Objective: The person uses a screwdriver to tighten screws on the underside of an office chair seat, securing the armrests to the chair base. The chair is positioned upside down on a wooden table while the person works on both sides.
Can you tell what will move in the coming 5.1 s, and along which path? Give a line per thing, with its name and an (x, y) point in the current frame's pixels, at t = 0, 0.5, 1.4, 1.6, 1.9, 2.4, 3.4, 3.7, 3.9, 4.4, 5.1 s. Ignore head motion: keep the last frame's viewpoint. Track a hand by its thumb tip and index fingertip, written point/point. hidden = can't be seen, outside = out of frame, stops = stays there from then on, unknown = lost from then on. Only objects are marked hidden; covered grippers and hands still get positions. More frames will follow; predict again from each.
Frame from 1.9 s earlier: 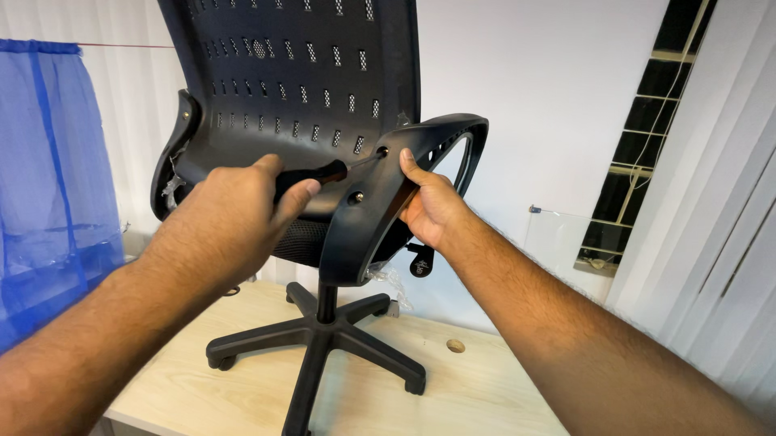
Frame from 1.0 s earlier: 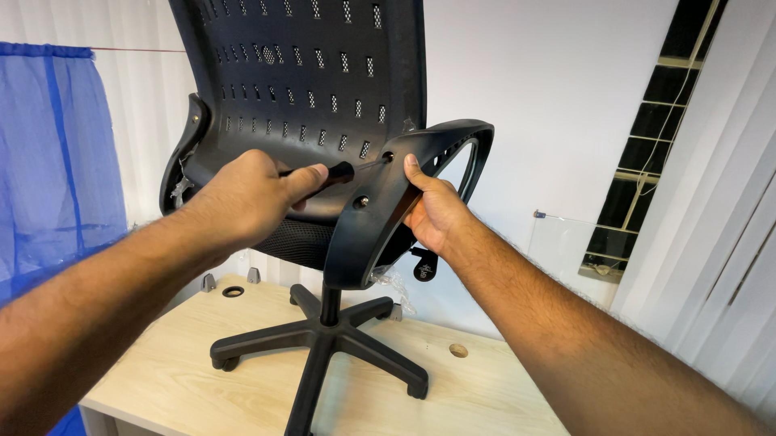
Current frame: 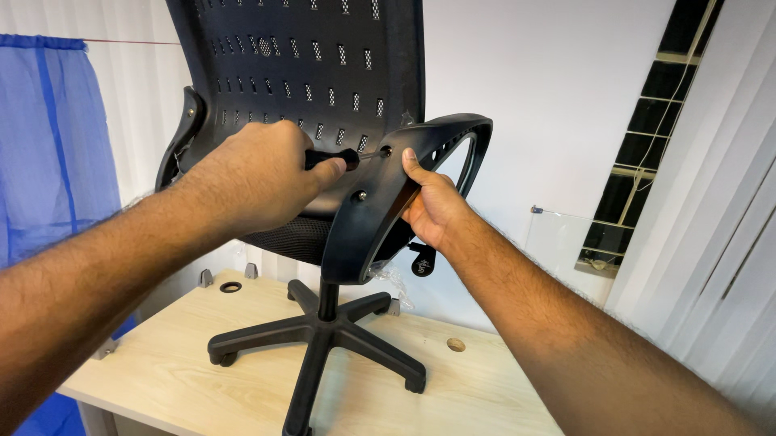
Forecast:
black-handled screwdriver: (330, 159) (319, 171) (320, 172) (322, 168) (314, 167) (316, 175) (319, 154) stops
left hand: (333, 171)/(287, 194) (304, 165)/(289, 181) (300, 162)/(282, 195) (306, 174)/(277, 179) (277, 138)/(285, 173) (290, 172)/(259, 194) (296, 158)/(268, 137) (299, 151)/(263, 151) (293, 139)/(270, 127) (293, 147)/(257, 155) (294, 141)/(263, 123)

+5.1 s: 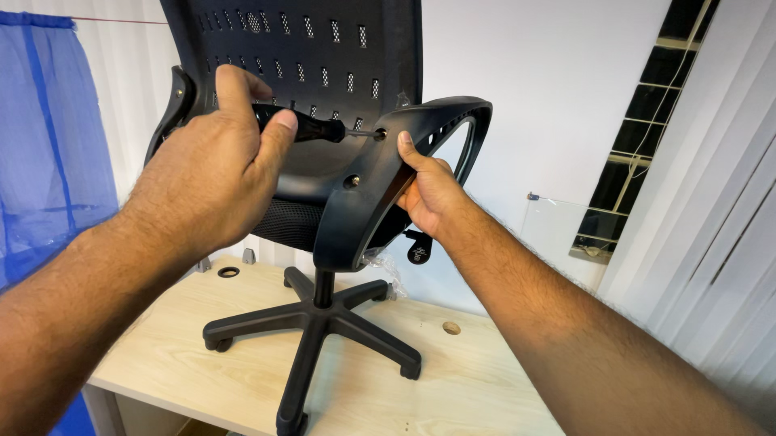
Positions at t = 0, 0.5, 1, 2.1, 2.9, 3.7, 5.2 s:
black-handled screwdriver: (313, 128) (315, 130) (318, 134) (317, 132) (317, 137) (323, 139) (320, 143)
left hand: (286, 116)/(252, 97) (295, 120)/(255, 126) (297, 141)/(259, 131) (300, 147)/(274, 123) (290, 138)/(255, 149) (306, 145)/(269, 145) (302, 155)/(267, 128)

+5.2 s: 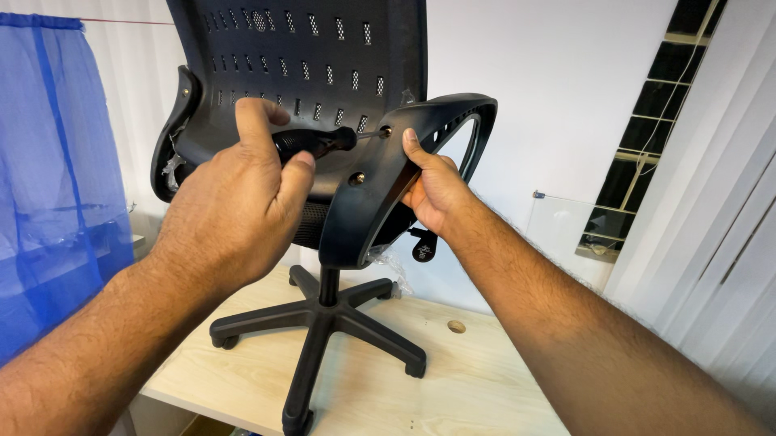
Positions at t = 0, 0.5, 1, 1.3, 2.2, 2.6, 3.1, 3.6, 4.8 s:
left hand: (304, 154)/(270, 127) (290, 135)/(250, 148) (297, 142)/(261, 147) (291, 149)/(266, 117) (302, 157)/(269, 145) (295, 137)/(264, 130) (291, 139)/(253, 146) (296, 144)/(262, 158) (302, 170)/(265, 160)

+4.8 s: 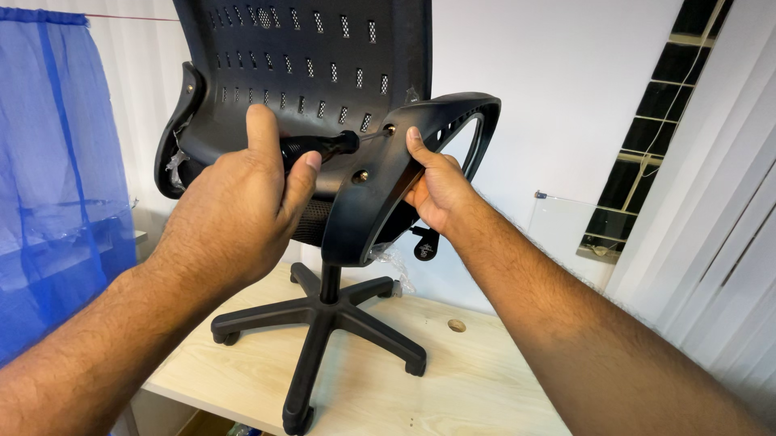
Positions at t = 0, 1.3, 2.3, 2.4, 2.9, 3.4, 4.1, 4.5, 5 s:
left hand: (306, 167)/(269, 156) (306, 162)/(267, 159) (312, 162)/(270, 162) (307, 160)/(268, 161) (302, 145)/(263, 157) (302, 155)/(266, 158) (295, 149)/(254, 159) (299, 159)/(261, 161) (307, 177)/(268, 171)

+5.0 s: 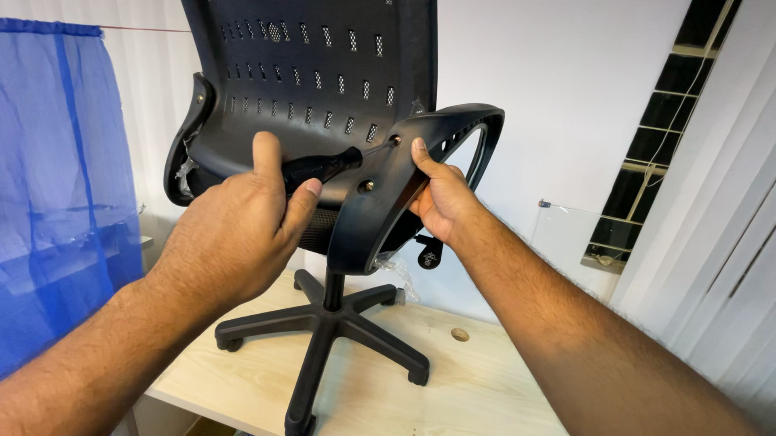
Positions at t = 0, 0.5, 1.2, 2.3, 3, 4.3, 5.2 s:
left hand: (310, 187)/(273, 182) (309, 181)/(270, 170) (320, 189)/(278, 185) (312, 184)/(270, 176) (322, 183)/(282, 171) (318, 181)/(290, 154) (315, 170)/(275, 155)

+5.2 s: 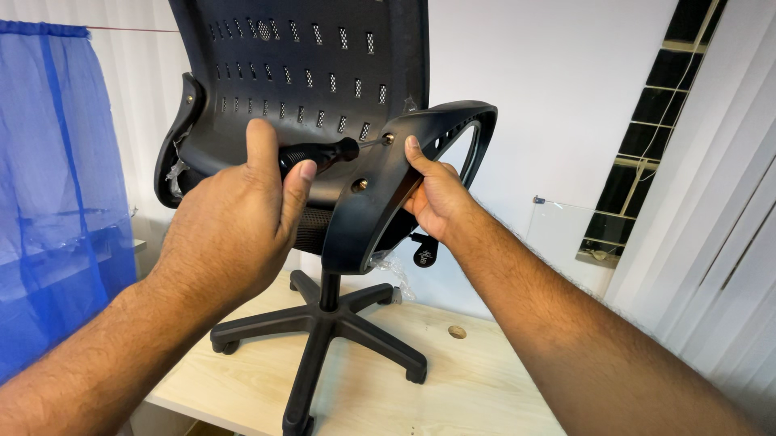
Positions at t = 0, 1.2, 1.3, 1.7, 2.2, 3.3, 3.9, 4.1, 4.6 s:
left hand: (306, 169)/(266, 154) (315, 179)/(278, 172) (311, 176)/(273, 177) (307, 179)/(278, 162) (304, 166)/(264, 162) (306, 166)/(264, 173) (306, 165)/(262, 165) (313, 173)/(276, 151) (292, 163)/(250, 180)

